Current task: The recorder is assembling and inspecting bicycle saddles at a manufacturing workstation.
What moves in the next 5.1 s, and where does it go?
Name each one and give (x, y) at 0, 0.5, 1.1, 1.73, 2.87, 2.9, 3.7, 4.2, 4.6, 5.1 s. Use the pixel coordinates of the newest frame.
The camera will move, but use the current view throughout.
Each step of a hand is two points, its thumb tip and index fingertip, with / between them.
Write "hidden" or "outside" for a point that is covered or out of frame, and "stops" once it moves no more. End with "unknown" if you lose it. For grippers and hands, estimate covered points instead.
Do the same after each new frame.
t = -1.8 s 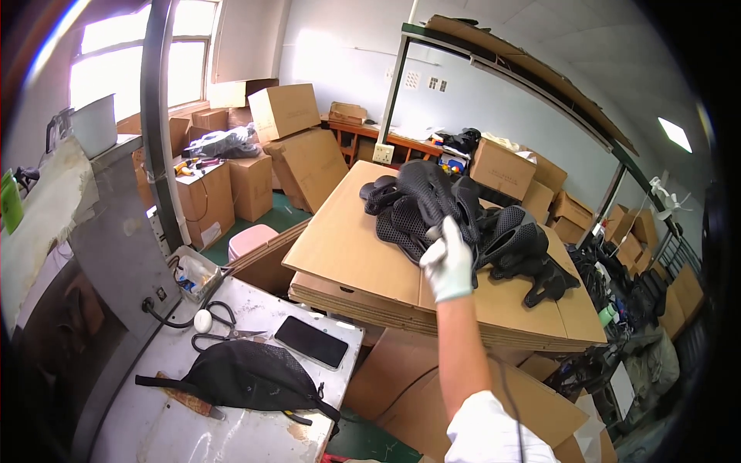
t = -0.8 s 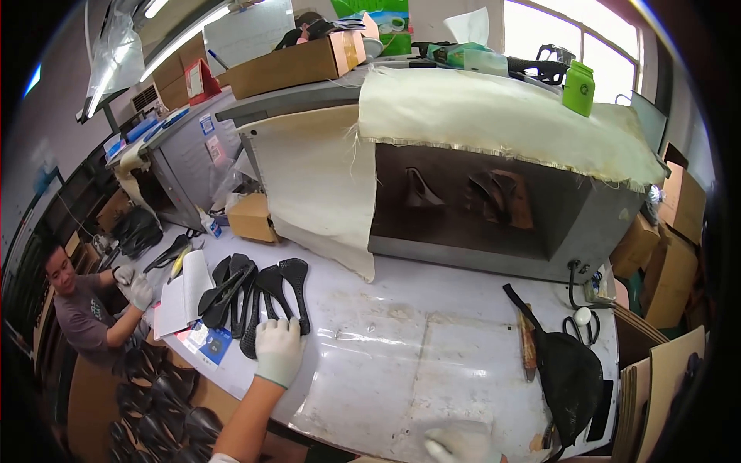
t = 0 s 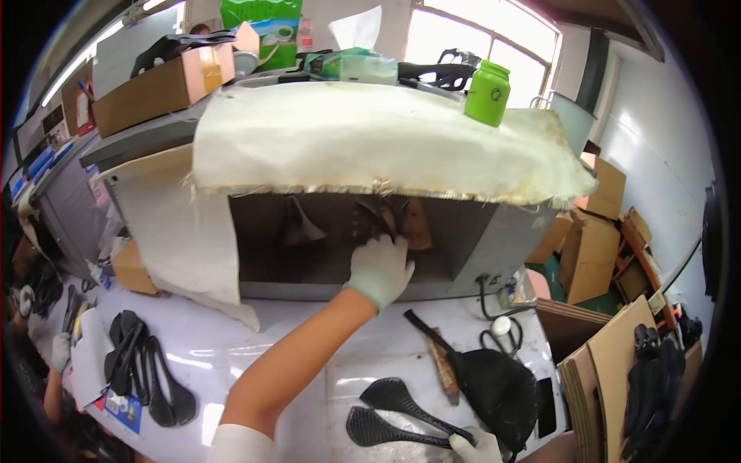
black honeycomb saddle pad: (402, 419) (462, 344) (380, 215) stops
black honeycomb saddle pad: (380, 220) (367, 274) (311, 424) (311, 424) (311, 424) (311, 424) (311, 424) (293, 449) outside outside
black saddle shell with rails: (302, 222) (302, 222) (302, 222) (345, 290) (424, 408) (428, 411) outside outside stops
black saddle shell with rails: hidden hidden hidden hidden (200, 439) (220, 424) (317, 208) stops
left hand: (407, 266)/(391, 249) (359, 340)/(344, 295) outside/(243, 450) outside outside outside (305, 318)/(310, 333) (264, 456)/(274, 446) outside outside/(345, 450)
right hand: (450, 443)/(443, 443) (545, 340)/(517, 350) (376, 244)/(360, 244) (407, 285)/(383, 279) (490, 412)/(467, 399) (491, 417)/(469, 404) outside outside outside outside/(387, 451)

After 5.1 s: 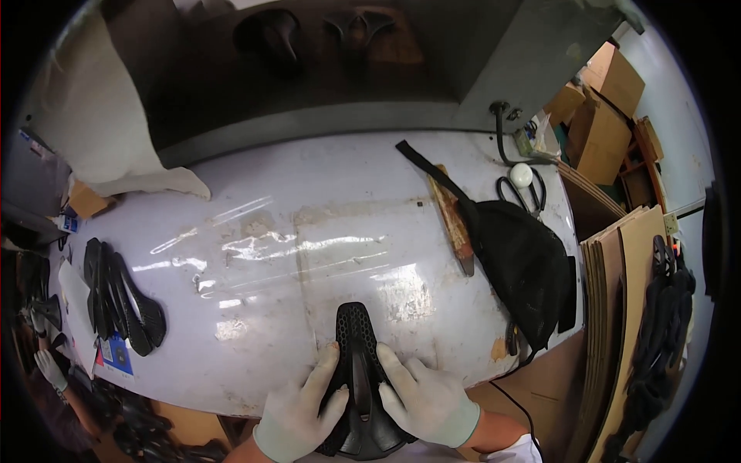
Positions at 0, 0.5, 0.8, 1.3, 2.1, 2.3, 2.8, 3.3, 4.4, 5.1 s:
black honeycomb saddle pad: (360, 376) (359, 383) (361, 388) (360, 387) (367, 403) (369, 402) (372, 400) (371, 399) (375, 396) (361, 402)
black saddle shell with rails: (362, 396) (361, 396) (363, 400) (362, 402) (365, 416) (365, 416) (367, 412) stops
left hand: (344, 395)/(331, 348) (341, 401)/(334, 353) (348, 413)/(335, 366) (351, 397)/(330, 351) (349, 372)/(350, 327) (350, 372)/(350, 327) (348, 374)/(350, 327) (348, 373)/(349, 327) (351, 371)/(352, 330) outside/(347, 429)
right hand: (388, 388)/(386, 346) (385, 398)/(382, 356) (384, 405)/(378, 363) (379, 398)/(377, 355) outside/(383, 435) (401, 462)/(387, 436) (418, 460)/(402, 435) (416, 462)/(398, 437) (406, 444)/(391, 431) (404, 437)/(390, 427)

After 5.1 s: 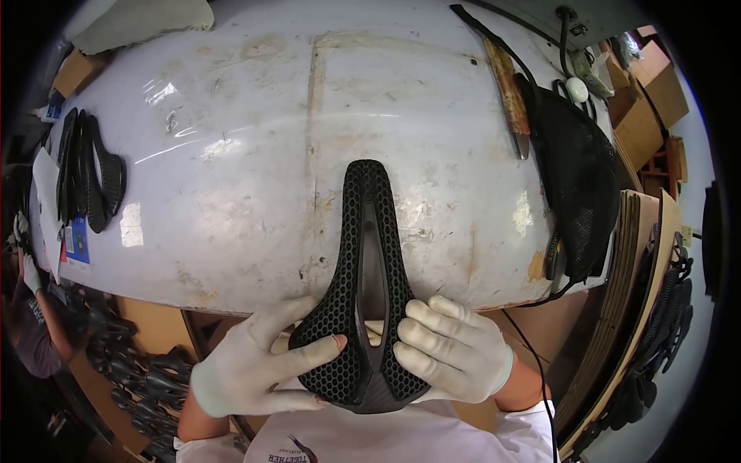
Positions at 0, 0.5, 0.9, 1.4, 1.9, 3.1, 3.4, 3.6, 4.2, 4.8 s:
black honeycomb saddle pad: (366, 301) (369, 300) (365, 300) (363, 299) (365, 296) (362, 291) (361, 297) (356, 324) (377, 374) (363, 372)
black saddle shell with rails: (375, 310) (380, 308) (380, 307) (378, 307) (377, 305) (365, 303) (366, 308) (362, 336) (377, 394) (364, 394)
left hand: (329, 407)/(343, 340) (326, 403)/(337, 352) (345, 409)/(337, 343) (339, 409)/(339, 354) (339, 401)/(340, 351) (332, 368)/(347, 350) (336, 279)/(334, 228) (356, 312)/(351, 271) (379, 389)/(380, 339) (358, 385)/(371, 346)
right hand: (416, 363)/(402, 345) (415, 361)/(402, 344) (414, 361)/(402, 344) (413, 362)/(401, 344) (415, 360)/(402, 343) (409, 365)/(391, 345) (411, 357)/(391, 347) (409, 398)/(393, 375) (398, 356)/(373, 341) (375, 406)/(391, 349)

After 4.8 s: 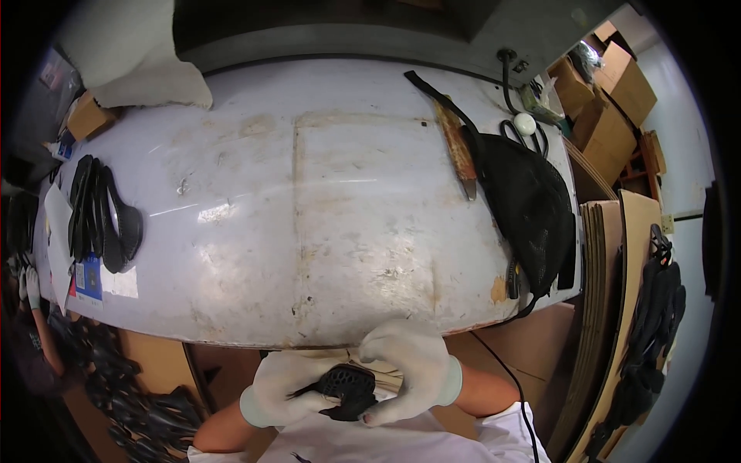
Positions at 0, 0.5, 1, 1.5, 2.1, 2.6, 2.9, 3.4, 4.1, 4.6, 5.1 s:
black honeycomb saddle pad: (345, 387) (322, 421) (320, 419) (317, 419) (298, 390) (301, 394) (286, 389) (309, 376) (335, 396) (328, 377) (318, 378)
black saddle shell with rails: (347, 405) (316, 387) (305, 387) (284, 385) (274, 358) (280, 359) (269, 358) (298, 352) (310, 379) (318, 346) (311, 346)
left hand: (343, 398)/(352, 367) (333, 431)/(329, 397) (328, 424)/(324, 394) (303, 402)/(313, 387) (336, 408)/(328, 384) (305, 400)/(299, 381) (319, 402)/(309, 382) (212, 414)/(261, 348) (250, 403)/(280, 379) (296, 407)/(293, 369) (305, 414)/(292, 370)
right hand: (356, 413)/(367, 366) (326, 449)/(345, 413) (326, 438)/(354, 413) (334, 443)/(353, 408) (333, 409)/(359, 381) (351, 433)/(346, 374) (348, 431)/(358, 388) (437, 360)/(424, 347) (434, 403)/(434, 366) (362, 381)/(388, 343) (341, 388)/(384, 350)

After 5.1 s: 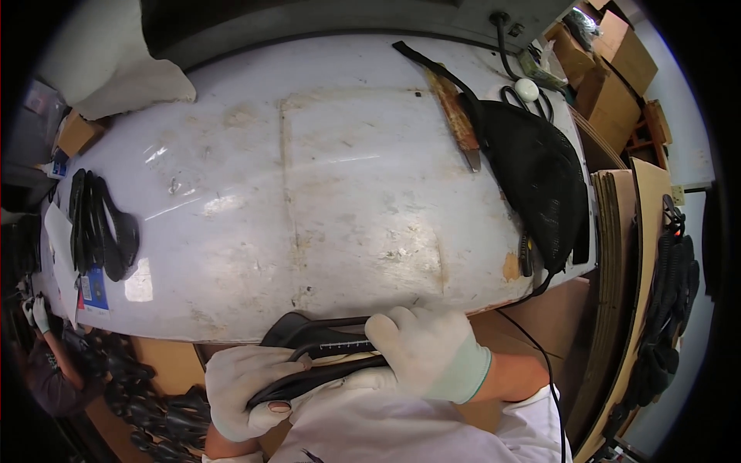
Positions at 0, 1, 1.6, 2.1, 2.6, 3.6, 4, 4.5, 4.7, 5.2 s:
black honeycomb saddle pad: (324, 374) (304, 373) (301, 395) (302, 390) (299, 376) (308, 371) (321, 358) (327, 298) (322, 286) (290, 293)
black saddle shell with rails: (315, 340) (308, 339) (301, 352) (302, 346) (304, 339) (307, 333) (319, 329) (307, 300) (306, 303) (283, 315)
left hand: (310, 413)/(297, 367) (286, 387)/(270, 361) (274, 409)/(268, 392) (277, 400)/(265, 388) (297, 398)/(270, 370) (312, 389)/(287, 352) (314, 385)/(265, 322) (359, 386)/(303, 282) (366, 368)/(303, 275) (341, 386)/(256, 287)
right hand: (350, 383)/(393, 340) (332, 391)/(392, 349) (333, 401)/(388, 360) (328, 398)/(383, 366) (323, 386)/(376, 345) (332, 379)/(382, 336) (340, 367)/(389, 324) (358, 332)/(344, 298) (367, 328)/(344, 286) (358, 345)/(319, 337)

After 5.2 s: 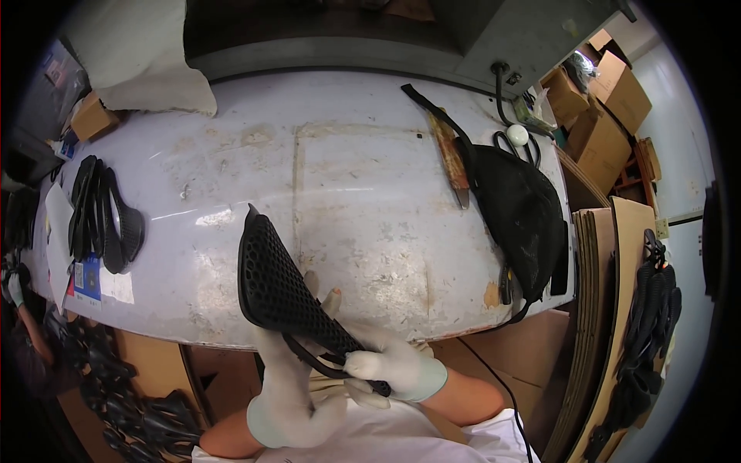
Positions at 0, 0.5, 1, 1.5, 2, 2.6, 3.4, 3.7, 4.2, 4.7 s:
black honeycomb saddle pad: (292, 301) (290, 298) (310, 328) (335, 383) (335, 393) (374, 366) (373, 372) (369, 372) (388, 371) (343, 379)
black saddle shell with rails: (284, 321) (284, 318) (316, 350) (327, 397) (337, 367) (345, 330) (343, 330) (343, 328) (349, 329) (339, 400)
left hand: (333, 392)/(266, 291) (334, 387)/(262, 283) (304, 376)/(314, 337) (308, 421)/(330, 383) (330, 419)/(329, 384) (362, 393)/(360, 351) (354, 389)/(359, 358) (363, 397)/(356, 363) (361, 396)/(345, 366) (325, 408)/(338, 390)
right hand: (352, 351)/(312, 347) (363, 376)/(312, 347) (376, 362)/(392, 299) (362, 409)/(361, 376) (372, 388)/(363, 371) (361, 384)/(379, 338) (381, 375)/(381, 356) (369, 378)/(376, 353) (369, 391)/(379, 353) (406, 378)/(367, 359)

